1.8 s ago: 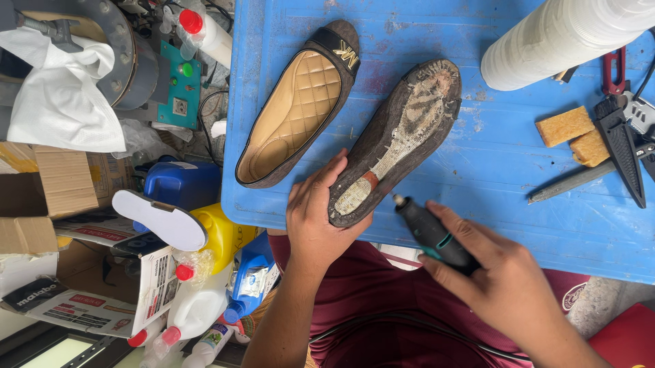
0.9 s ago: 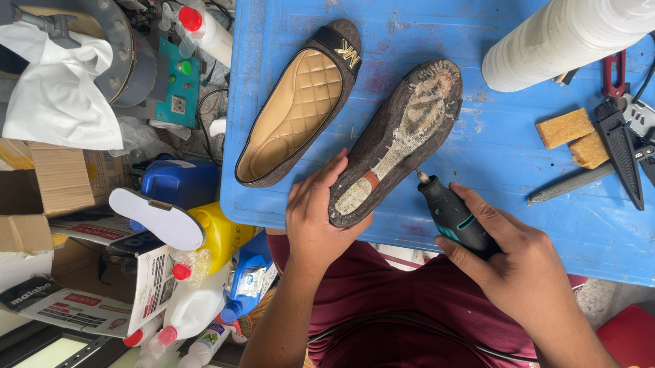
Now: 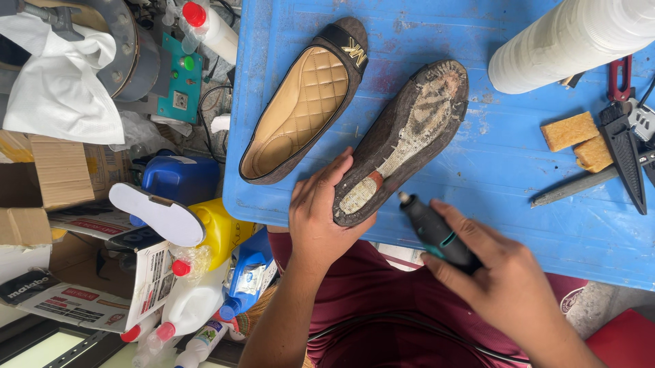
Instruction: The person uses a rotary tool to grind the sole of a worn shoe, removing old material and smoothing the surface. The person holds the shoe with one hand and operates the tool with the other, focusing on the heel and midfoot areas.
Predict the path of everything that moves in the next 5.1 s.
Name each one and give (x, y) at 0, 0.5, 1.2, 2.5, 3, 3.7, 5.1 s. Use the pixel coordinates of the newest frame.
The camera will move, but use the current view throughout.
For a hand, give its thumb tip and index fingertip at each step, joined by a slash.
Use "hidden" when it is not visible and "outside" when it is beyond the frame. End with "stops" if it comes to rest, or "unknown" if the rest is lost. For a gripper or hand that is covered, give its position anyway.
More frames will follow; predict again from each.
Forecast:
teal and black rotary tool: (454, 251) (467, 237) (440, 263) (490, 219) (462, 241) (471, 234) (463, 235)
right hand: (430, 264)/(440, 204) (442, 251)/(456, 191) (417, 277)/(426, 215) (461, 232)/(488, 175) (434, 253)/(452, 191) (445, 247)/(466, 187) (437, 249)/(457, 187)

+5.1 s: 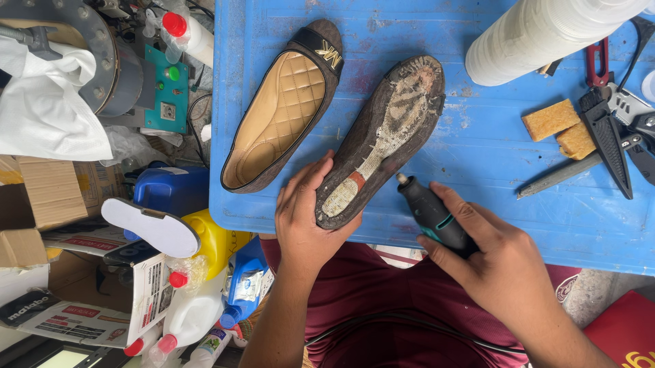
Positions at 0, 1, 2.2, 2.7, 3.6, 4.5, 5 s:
worn brown flat shoe with stripped sole: (382, 140) (382, 141) (382, 140) (383, 141) (398, 130) (419, 130) (389, 121)
teal and black rotary tool: (448, 231) (438, 240) (455, 222) (453, 228) (513, 230) (534, 233) (526, 234)
left hand: (359, 201)/(330, 159) (361, 201)/(330, 157) (360, 202)/(330, 158) (360, 201)/(331, 158) (400, 167)/(371, 110) (432, 151)/(397, 54) (406, 107)/outside
right hand: (424, 246)/(440, 183) (416, 259)/(420, 196) (430, 238)/(446, 176) (430, 244)/(443, 180) (536, 245)/(478, 188) (564, 249)/(495, 188) (553, 248)/(487, 189)

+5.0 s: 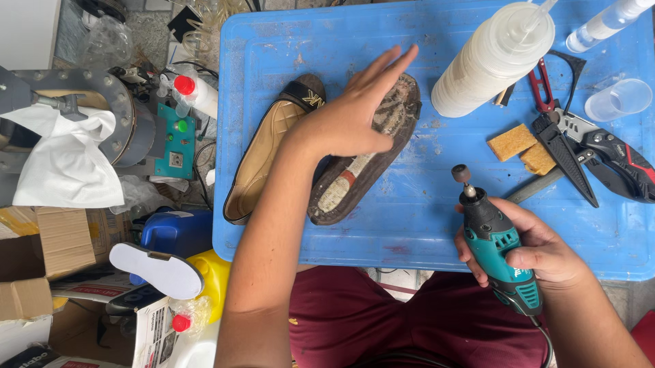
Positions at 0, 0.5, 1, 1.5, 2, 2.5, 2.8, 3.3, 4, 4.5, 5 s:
worn brown flat shoe with stripped sole: (368, 153) (361, 187) (362, 192) (358, 203) (364, 208) (347, 187) stops
teal and black rotary tool: (497, 248) (496, 244) (499, 241) (505, 208) (518, 237) (494, 237) (484, 246) (483, 250) stops
left hand: (383, 141)/(406, 47) (395, 148)/(417, 102) (407, 134)/(420, 108) (408, 148)/(424, 124) (420, 190)/(400, 140) (382, 217)/(393, 158) (387, 213)/(392, 158) stops
right hand: (519, 259)/(461, 209) (516, 252)/(471, 194) (493, 252)/(475, 206) (486, 236)/(474, 179) (521, 241)/(499, 189) (492, 242)/(475, 193) (478, 250)/(462, 201) (475, 251)/(460, 204) (472, 253)/(456, 205) stops

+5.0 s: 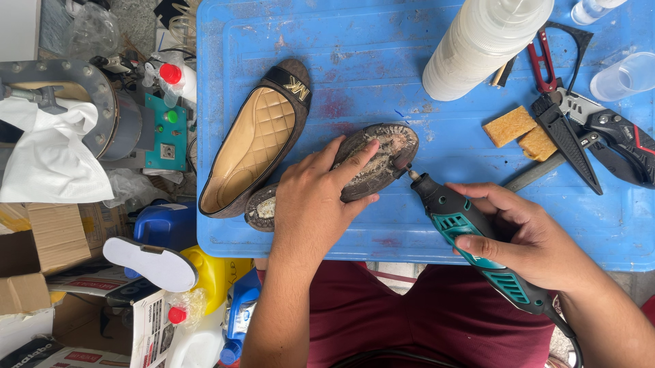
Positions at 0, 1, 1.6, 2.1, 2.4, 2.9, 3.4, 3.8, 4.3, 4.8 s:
left hand: (377, 201)/(377, 144) (379, 199)/(377, 143) (379, 200)/(377, 142) (378, 201)/(377, 143) (378, 201)/(377, 142) (378, 201)/(377, 143) (378, 202)/(376, 145) (372, 198)/(359, 133) (373, 191)/(346, 131) (374, 193)/(346, 131)

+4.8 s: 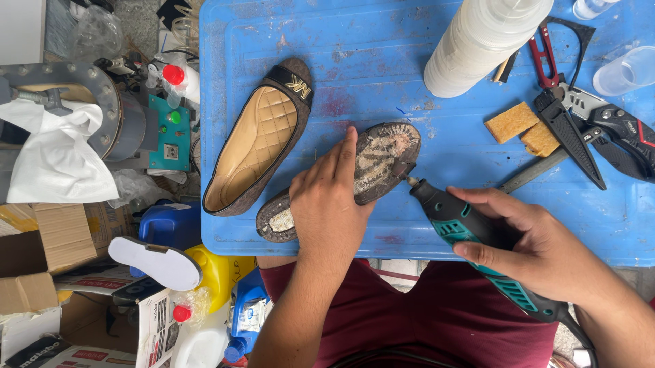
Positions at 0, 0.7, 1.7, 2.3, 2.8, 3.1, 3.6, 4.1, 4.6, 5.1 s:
teal and black rotary tool: (477, 245) (472, 231) (466, 237) (463, 238) (465, 238) (469, 236) (467, 238) (460, 240) (462, 240) (458, 246)
left hand: (375, 191)/(347, 129) (399, 192)/(341, 128) (385, 190)/(340, 130) stops
right hand: (460, 253)/(453, 197) (453, 239)/(449, 180) (451, 246)/(443, 185) (448, 245)/(441, 184) (447, 245)/(442, 185) (452, 243)/(447, 184) (451, 245)/(446, 187) (443, 248)/(439, 190) (447, 247)/(442, 188) (444, 254)/(435, 194)

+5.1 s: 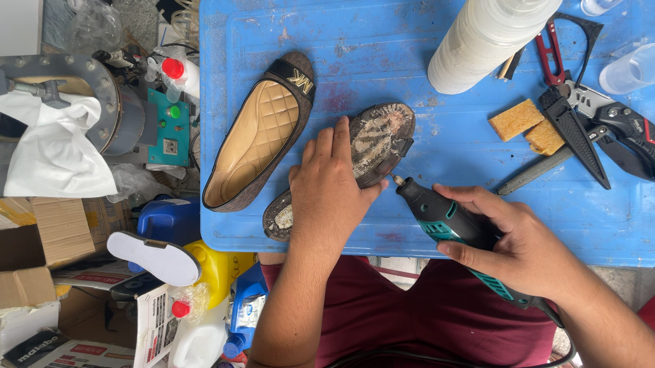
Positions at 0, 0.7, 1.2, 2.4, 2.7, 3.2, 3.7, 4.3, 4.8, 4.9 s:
worn brown flat shoe with stripped sole: (340, 172) (339, 173) (340, 172) (342, 175) (340, 176) (342, 176) (352, 177) stops
teal and black rotary tool: (460, 242) (469, 234) (460, 242) (470, 234) (473, 233) (468, 234) (468, 236) (465, 242) stops
left hand: (388, 188)/(340, 123) (387, 189)/(340, 123) (388, 189)/(340, 123) (389, 185)/(332, 123) (366, 205)/(323, 142) (340, 226)/(275, 198) (346, 226)/(286, 205) stops
right hand: (445, 251)/(437, 190) (451, 241)/(447, 180) (445, 252)/(439, 191) (456, 245)/(454, 183) (461, 245)/(453, 183) (456, 246)/(449, 185) (456, 247)/(448, 187) (447, 251)/(444, 192) stops

